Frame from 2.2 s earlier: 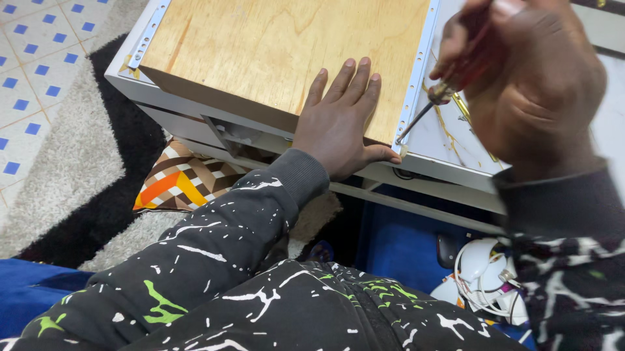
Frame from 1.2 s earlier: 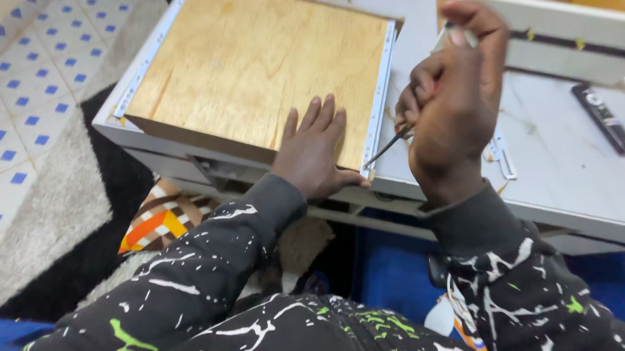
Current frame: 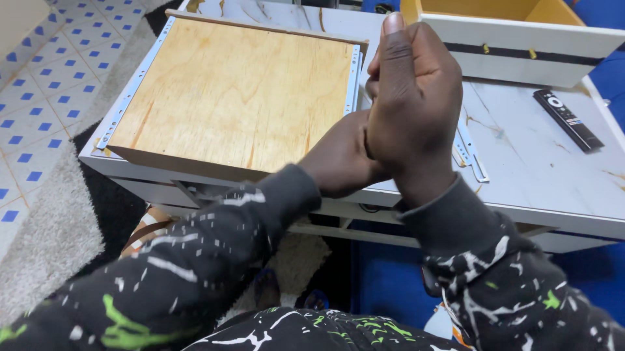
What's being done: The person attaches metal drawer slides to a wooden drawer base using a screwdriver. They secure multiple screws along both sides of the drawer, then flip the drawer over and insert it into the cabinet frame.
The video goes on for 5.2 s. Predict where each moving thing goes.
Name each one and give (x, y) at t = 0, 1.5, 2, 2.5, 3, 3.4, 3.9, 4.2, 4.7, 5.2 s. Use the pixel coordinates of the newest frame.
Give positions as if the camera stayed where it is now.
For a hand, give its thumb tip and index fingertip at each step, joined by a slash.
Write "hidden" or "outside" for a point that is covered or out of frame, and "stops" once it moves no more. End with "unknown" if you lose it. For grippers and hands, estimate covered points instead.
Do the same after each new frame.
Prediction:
red-handled screwdriver: hidden (358, 141) (343, 151) (360, 155) (330, 154) (331, 161) (360, 140) (349, 140) (335, 153) (399, 147)
left hand: (406, 169)/(407, 137) (354, 185)/(344, 130) (348, 198)/(338, 153) (349, 201)/(336, 154) (341, 200)/(338, 154) (338, 192)/(344, 153) (338, 195)/(339, 151) (339, 194)/(340, 152) (339, 193)/(342, 152) (341, 203)/(340, 160)
right hand: (397, 27)/(383, 81) (369, 47)/(377, 85) (368, 56)/(380, 113) (420, 65)/(391, 104) (321, 92)/(292, 83) (339, 67)/(329, 90) (388, 92)/(359, 75) (351, 92)/(324, 86) (354, 75)/(341, 92) (463, 63)/(451, 65)

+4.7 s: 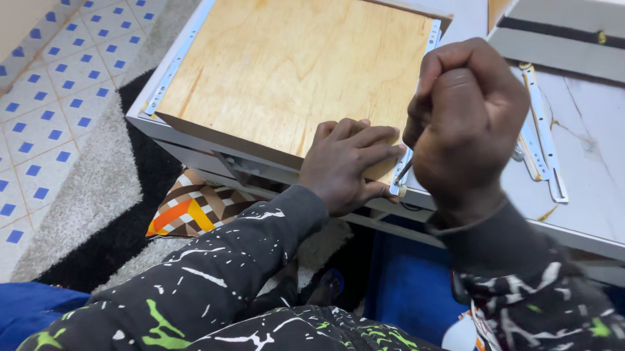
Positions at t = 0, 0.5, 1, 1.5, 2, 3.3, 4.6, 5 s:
wooden drawer with white front and gold handle: (293, 80) (293, 80) (293, 80) (293, 80) (293, 80) (293, 80) outside (304, 5)
red-handled screwdriver: (408, 164) (493, 183) (480, 236) (467, 178) (513, 98) hidden (535, 137) (535, 137)
left hand: (389, 196)/(400, 153) (389, 209)/(396, 162) (391, 198)/(391, 184) (268, 107)/(256, 97) (325, 113)/(316, 96) (326, 110)/(320, 101) outside outside
right hand: (452, 71)/(432, 92) (619, 71)/(597, 72) (493, 182)/(502, 170) (462, 124)/(456, 133) (495, 98)/(522, 93) (523, 94)/(543, 96) outside (501, 73)/(510, 42)

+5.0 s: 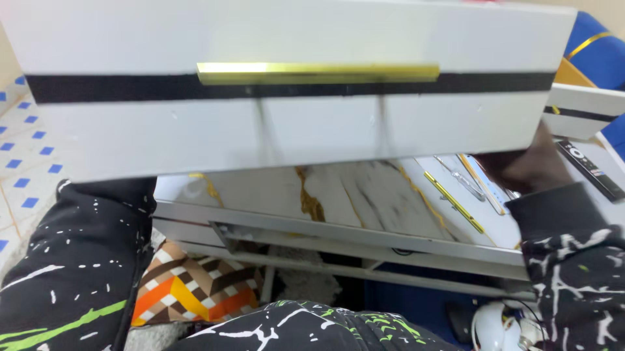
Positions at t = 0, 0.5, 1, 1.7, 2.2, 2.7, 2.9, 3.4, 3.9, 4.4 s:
wooden drawer with white front and gold handle: (308, 93) (305, 157) (309, 181) (310, 203) (312, 208) (383, 267) (411, 344) outside (311, 350) (289, 323)
left hand: (110, 12)/(158, 14) (154, 83)/(183, 84) (163, 151)/(181, 152) (188, 210)/(201, 203) (195, 222)/(209, 219) (219, 269)/(249, 211) (247, 307)/(287, 257) outside (214, 328)/(219, 334) (208, 334)/(215, 331)
right hand: (462, 132)/(463, 110) (445, 184)/(456, 159) (430, 228)/(453, 184) (417, 271)/(426, 250) (448, 236)/(431, 229) outside/(500, 334) outside outside outside (366, 338)/(359, 339)

